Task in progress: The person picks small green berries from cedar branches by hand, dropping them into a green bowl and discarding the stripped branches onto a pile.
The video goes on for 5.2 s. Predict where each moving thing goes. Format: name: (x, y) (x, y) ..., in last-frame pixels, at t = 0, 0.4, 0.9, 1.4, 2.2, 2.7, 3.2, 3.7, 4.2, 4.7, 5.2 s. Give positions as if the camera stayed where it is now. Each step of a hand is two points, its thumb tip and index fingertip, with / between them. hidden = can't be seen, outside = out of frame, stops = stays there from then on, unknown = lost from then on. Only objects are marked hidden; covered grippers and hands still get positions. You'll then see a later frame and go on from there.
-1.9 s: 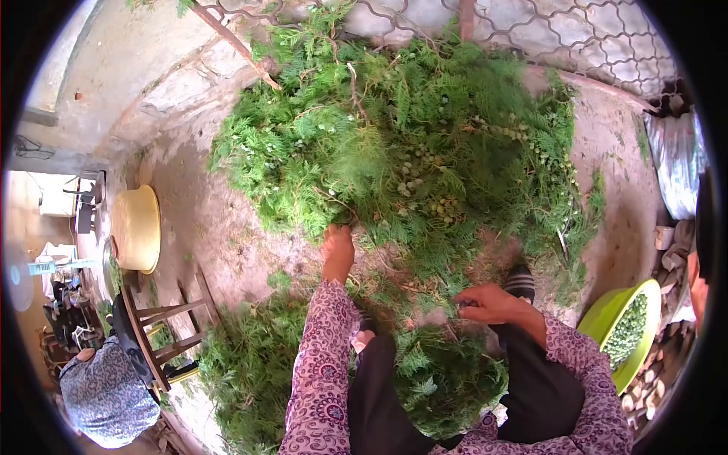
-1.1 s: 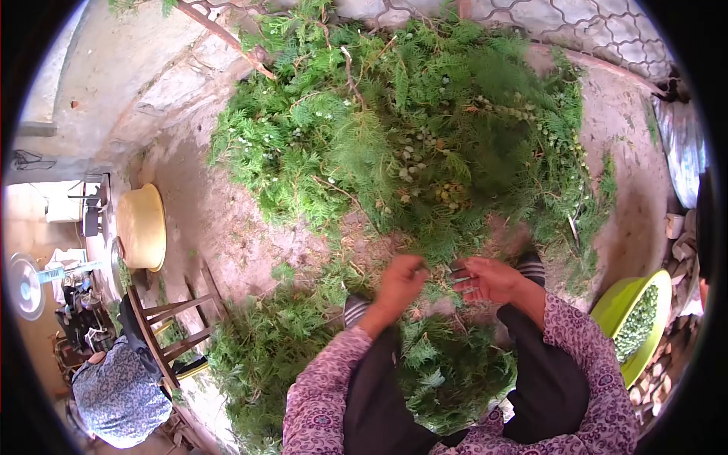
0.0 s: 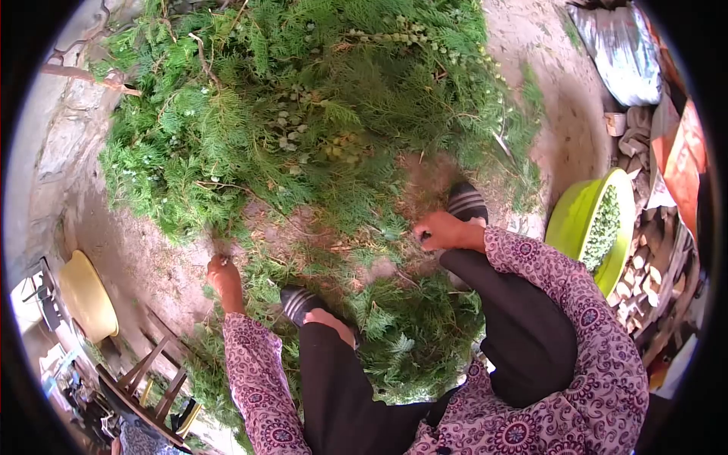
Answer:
cedar branch with long bare stem: (239, 142) (239, 142) (239, 142) (239, 142) (237, 134) (226, 144) (224, 153) (265, 159) (282, 167) stops
handful of green berries: hidden hidden (410, 251) (426, 252) hidden hidden hidden hidden hidden hidden (449, 187)
left hand: (225, 259)/(223, 255) (232, 259)/(230, 257) (382, 268)/(378, 256) (310, 223)/(295, 211) (271, 157)/(265, 156) (218, 177)/(212, 182) (226, 193)/(188, 194) (339, 209)/(322, 171) (292, 200)/(284, 194) (332, 201)/(319, 196) (323, 189)/(316, 183)
right hand: (424, 245)/(420, 238) (432, 264)/(430, 259) (400, 243)/(400, 248) (406, 243)/(410, 251) (412, 247)/(417, 254) (410, 245)/(417, 252) (409, 240)/(415, 247) (415, 246)/(422, 253) (423, 244)/(429, 250) (449, 189)/(447, 179) (437, 178)/(435, 179)

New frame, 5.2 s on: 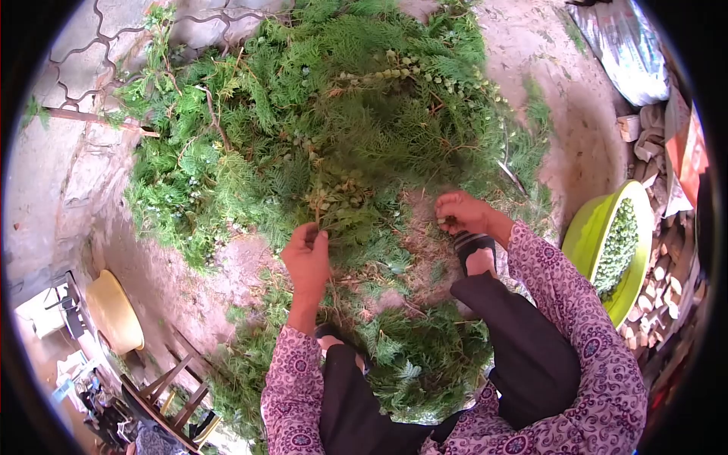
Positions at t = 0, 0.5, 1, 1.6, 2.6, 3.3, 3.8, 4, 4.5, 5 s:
small cedar sprig with pale berries: (326, 205) (298, 242) (247, 329) outside outside outside outside outside outside outside
handful of green berries: (450, 222) (446, 229) (439, 241) (653, 273) hidden hidden hidden hidden hidden hidden
left hand: (324, 232)/(318, 227) (294, 270)/(290, 261) (262, 355)/(266, 343) outside outside outside outside outside outside outside
right hand: (438, 214)/(436, 214) (396, 216)/(399, 206) (436, 226)/(426, 226) (651, 276)/(660, 260) outside outside outside outside outside outside

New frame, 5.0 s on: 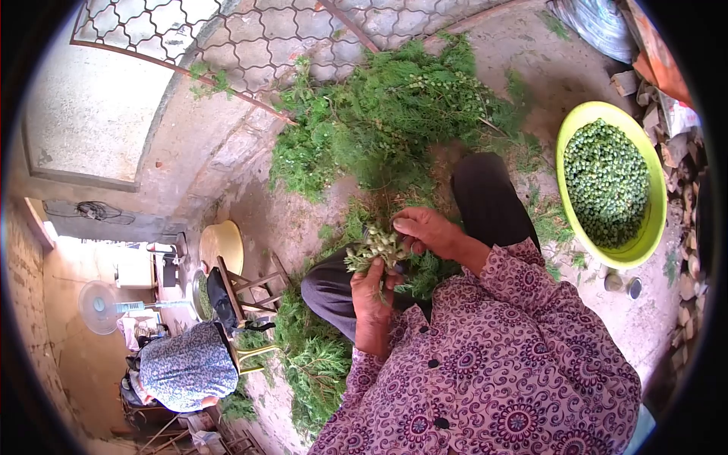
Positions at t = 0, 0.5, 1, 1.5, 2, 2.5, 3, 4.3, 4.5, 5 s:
small cedar sprig with pale berries: (375, 250) (366, 250) (357, 249) (372, 251) (381, 248) (374, 245) (375, 245) (386, 244) (377, 248) (383, 248)
handful of green berries: hidden hidden hidden (406, 244) hidden hidden hidden hidden (419, 231) (419, 229)
left hand: (378, 259)/(384, 255) (372, 258)/(376, 256) (366, 258)/(369, 256) (376, 260)/(378, 255) (386, 259)/(389, 254) (375, 254)/(377, 252) (383, 257)/(385, 253) (395, 254)/(396, 249) (382, 259)/(384, 253) (391, 259)/(392, 251)
right hand: (398, 223)/(393, 226) (393, 254)/(391, 252) (405, 232)/(403, 226) (402, 230)/(394, 229) (398, 226)/(397, 221) (397, 238)/(396, 241) (406, 224)/(403, 221) (405, 229)/(403, 221) (409, 216)/(409, 217) (403, 233)/(399, 231)

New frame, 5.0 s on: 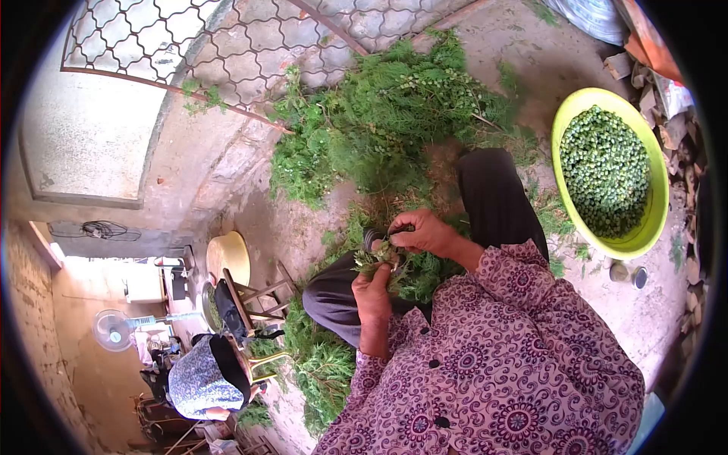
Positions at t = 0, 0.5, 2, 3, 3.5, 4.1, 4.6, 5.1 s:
small cedar sprig with pale berries: (377, 256) (376, 255) (384, 252) (390, 253) (383, 258) (381, 258) (383, 258) (392, 257)
handful of green berries: (411, 235) (411, 233) hidden hidden (416, 257) (412, 261) (416, 256) hidden
left hand: (385, 266)/(386, 258) (383, 265)/(384, 260) (395, 259)/(399, 261) (400, 262)/(401, 255) (392, 266)/(393, 258) (387, 263)/(391, 259) (386, 264)/(387, 260) (395, 265)/(396, 262)
right hand: (395, 240)/(392, 238) (404, 218)/(402, 217) (392, 253)/(396, 241) (398, 253)/(400, 247) (398, 248)/(400, 248) (401, 262)/(401, 256) (399, 244)/(398, 246) (399, 258)/(396, 252)

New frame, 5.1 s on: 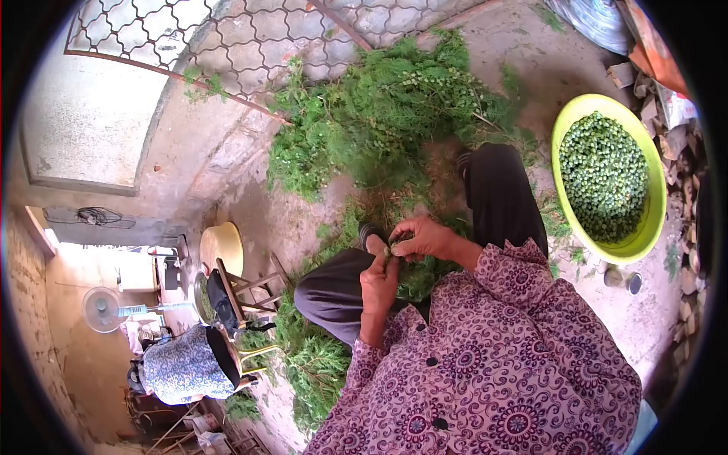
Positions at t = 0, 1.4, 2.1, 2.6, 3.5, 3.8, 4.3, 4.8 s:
small cedar sprig with pale berries: (389, 250) (396, 267) (383, 250) (373, 238) hidden hidden hidden hidden
left hand: (392, 258)/(393, 255) (401, 274)/(407, 276) (400, 261)/(406, 267) (358, 253)/(373, 251) (287, 273)/(268, 264) (299, 201)/(283, 189) (294, 208)/(281, 199) (286, 204)/(274, 196)
right hand: (397, 250)/(393, 245) (403, 272)/(396, 266) (485, 168)/(492, 154) (616, 171)/(618, 168) (468, 111)/(468, 106) (386, 155)/(390, 147) (375, 195)/(380, 186) (369, 181)/(373, 185)

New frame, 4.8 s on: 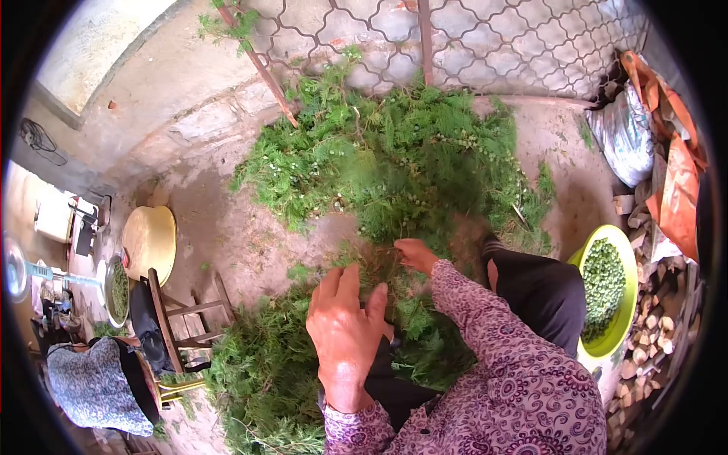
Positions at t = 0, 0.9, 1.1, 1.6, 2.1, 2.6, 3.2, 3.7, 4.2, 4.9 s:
cedar branch with long bare stem: (392, 222) (450, 219) (445, 200) (395, 203) (403, 207) (430, 221) (431, 241) (402, 226) (423, 233) (252, 449)
left hand: (377, 291)/(354, 268) (467, 242)/(481, 228) (474, 226)/(480, 222) (396, 191)/(406, 192) (375, 201)/(381, 196) (471, 226)/(467, 211) (490, 252)/(483, 232) (460, 238)/(458, 249) (480, 246)/(482, 245) (207, 421)/(180, 419)
right hand: (396, 242)/(396, 246) (508, 217)/(489, 235) (521, 199)/(496, 206) (484, 253)/(481, 224) (477, 220)/(472, 222) (485, 221)/(484, 231) (489, 242)/(477, 252) (519, 236)/(508, 228) (487, 237)/(484, 232) (538, 170)/(535, 167)

